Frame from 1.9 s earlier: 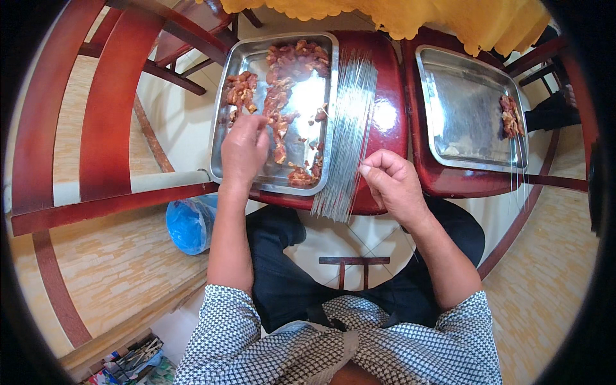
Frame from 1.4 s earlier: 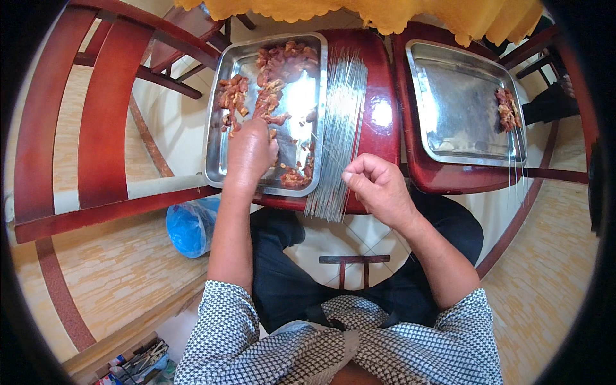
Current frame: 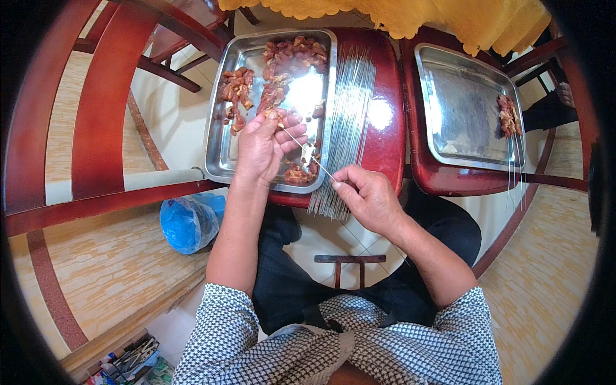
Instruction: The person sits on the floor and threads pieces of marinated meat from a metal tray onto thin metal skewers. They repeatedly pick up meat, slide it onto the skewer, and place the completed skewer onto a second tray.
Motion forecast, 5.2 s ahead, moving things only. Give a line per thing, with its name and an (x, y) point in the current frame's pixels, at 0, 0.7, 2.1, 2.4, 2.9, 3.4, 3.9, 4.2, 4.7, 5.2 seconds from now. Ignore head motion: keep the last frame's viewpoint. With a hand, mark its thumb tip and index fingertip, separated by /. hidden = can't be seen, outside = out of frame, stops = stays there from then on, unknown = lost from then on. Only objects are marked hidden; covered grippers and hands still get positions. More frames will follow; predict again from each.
thin metal skewer: (334, 179) (335, 178) (333, 169) (333, 170) (335, 172) (334, 170) (332, 169) (333, 164) (344, 161) (344, 171)
small orange-brown meat piece: (272, 116) (275, 115) (282, 116) (284, 119) (286, 120) (289, 122) (289, 125) (307, 132) (324, 135) (324, 146)
left hand: (273, 113)/(284, 112) (276, 113)/(286, 111) (281, 114)/(298, 110) (272, 111)/(286, 106) (277, 112)/(289, 106) (281, 114)/(290, 109) (278, 114)/(292, 112) (297, 119)/(314, 120) (248, 119)/(247, 116) (278, 151)/(267, 149)
right hand: (339, 185)/(338, 186) (340, 184)/(340, 184) (335, 173)/(341, 175) (337, 177)/(342, 179) (341, 179)/(346, 182) (338, 176)/(345, 181) (335, 176)/(344, 177) (335, 168)/(343, 168) (344, 164)/(352, 165) (345, 175)/(354, 176)

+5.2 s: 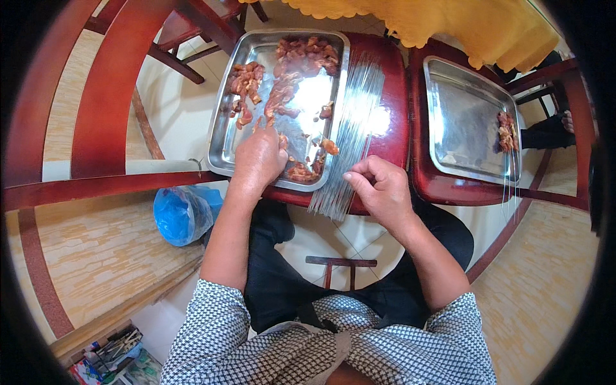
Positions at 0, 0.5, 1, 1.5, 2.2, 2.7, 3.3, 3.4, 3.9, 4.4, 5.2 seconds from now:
thin metal skewer: (348, 172) (349, 172) (349, 170) (352, 169) (351, 170) (347, 173) (338, 178) stops
small orange-brown meat piece: (330, 146) (331, 145) (330, 144) (334, 142) (333, 145) (328, 149) (317, 161) (318, 161) (317, 164) (318, 161) (320, 160)
left hand: (282, 147)/(271, 145) (268, 134)/(269, 135) (296, 131)/(290, 125) (256, 131)/(253, 126) (257, 146)/(250, 144) (264, 115)/(279, 112) (273, 113)/(285, 109) stops
right hand: (349, 176)/(357, 178) (350, 175)/(355, 179) (350, 173)/(355, 177) (353, 172)/(358, 178) (353, 174)/(357, 178) (347, 177)/(352, 183) (341, 184)/(347, 188) stops

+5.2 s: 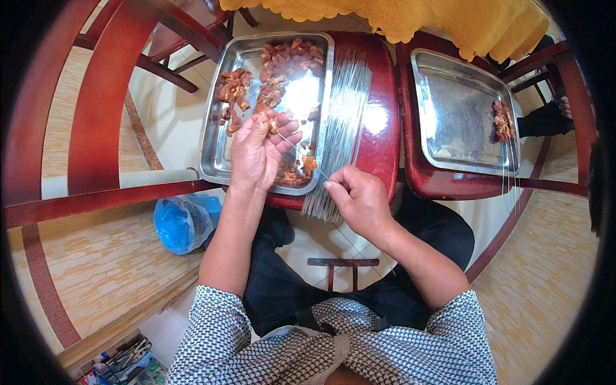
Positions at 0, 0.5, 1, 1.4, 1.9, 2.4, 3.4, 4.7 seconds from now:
small orange-brown meat piece: (309, 163) (306, 160) (308, 159) (313, 154) (313, 160) (311, 161) (318, 154) (314, 151)
fatty marinated meat strip: (270, 121) (270, 121) (283, 126) (285, 127) (288, 132) (288, 132) (290, 129) (301, 136)
left hand: (261, 116)/(271, 114) (263, 118)/(272, 114) (276, 119)/(285, 117) (269, 114)/(291, 110) (270, 117)/(282, 115) (272, 117)/(282, 118) (275, 116)/(291, 115) (287, 122)/(298, 122)
right hand: (331, 185)/(337, 190) (325, 183)/(332, 187) (325, 179)/(335, 184) (326, 178)/(335, 180) (328, 182)/(338, 187) (325, 184)/(331, 187) (333, 176)/(342, 180) (326, 174)/(336, 176)

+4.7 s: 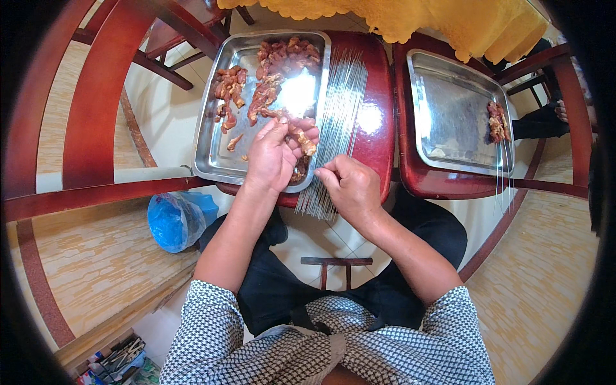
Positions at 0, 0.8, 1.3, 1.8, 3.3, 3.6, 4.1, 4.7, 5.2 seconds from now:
thin metal skewer: (319, 168) (317, 170) (315, 162) (315, 164) (316, 160) (318, 162) (472, 136) hidden hidden
small orange-brown meat piece: (309, 148) (293, 141) (299, 138) (297, 139) (302, 139) (304, 141) (468, 113) hidden hidden
fatty marinated meat strip: (296, 134) (284, 129) (288, 125) (286, 127) (290, 128) (292, 127) (466, 98) hidden hidden
left hand: (282, 120)/(293, 119) (271, 119)/(283, 115) (269, 112)/(286, 108) (280, 123)/(283, 116) (294, 133)/(293, 138) (296, 135)/(294, 140) (277, 119)/(282, 121) (246, 109)/(252, 111) (234, 106)/(240, 107)
right hand: (321, 172)/(331, 173) (321, 176)/(330, 178) (317, 168)/(323, 169) (318, 169)/(327, 171) (319, 168)/(328, 170) (319, 167)/(324, 169) (472, 141)/(470, 142) (390, 258)/(380, 243) outside/(177, 378)

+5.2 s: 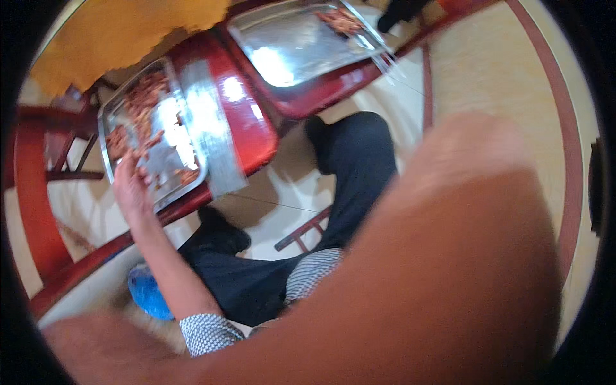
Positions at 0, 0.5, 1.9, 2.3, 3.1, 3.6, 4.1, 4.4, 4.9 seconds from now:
thin metal skewer: hidden hidden (256, 94) (314, 91) (280, 86) (250, 110) (247, 121) (243, 127) (231, 140)
left hand: (128, 154)/(133, 153) (133, 145)/(137, 143) (127, 154)/(132, 153) (131, 153)/(136, 151) (180, 136)/(174, 132) (185, 126)/(180, 126) (153, 166)/(155, 169) (156, 175)/(148, 171) (156, 166)/(164, 164)
right hand: outside outside (251, 85)/(244, 86) (294, 74)/(278, 58) (263, 48)/(268, 80) (231, 98)/(241, 122) (231, 111)/(240, 132) (228, 120)/(235, 137) (223, 142)/(226, 153)

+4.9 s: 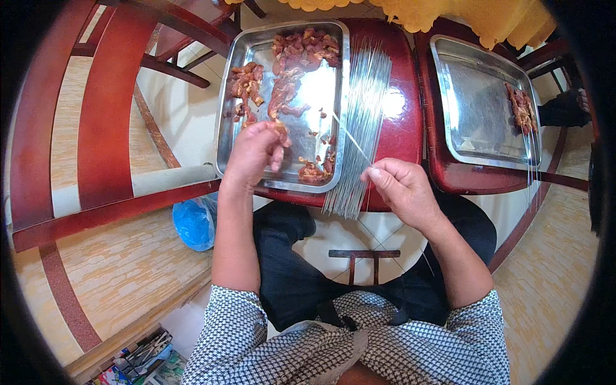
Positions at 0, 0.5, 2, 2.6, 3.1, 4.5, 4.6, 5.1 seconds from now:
thin metal skewer: (378, 173) (354, 175) (345, 173) (342, 170) (352, 173) (346, 171) (343, 170) (338, 166)
reddish marinated meat piece: (279, 127) (293, 119) (298, 120) (312, 124) (305, 119) (305, 120) (304, 121) (300, 117)
left hand: (278, 134)/(286, 137) (282, 119)/(299, 116) (289, 116)/(297, 112) (296, 115)/(303, 107) (286, 114)/(305, 109) (290, 113)/(303, 112) (286, 115)/(299, 113) (281, 113)/(291, 110)
right hand: (371, 172)/(365, 180) (356, 183)/(353, 182) (346, 177)/(352, 178) (343, 176)/(349, 169) (355, 177)/(359, 178) (346, 177)/(349, 174) (343, 177)/(348, 174) (340, 170)/(346, 171)

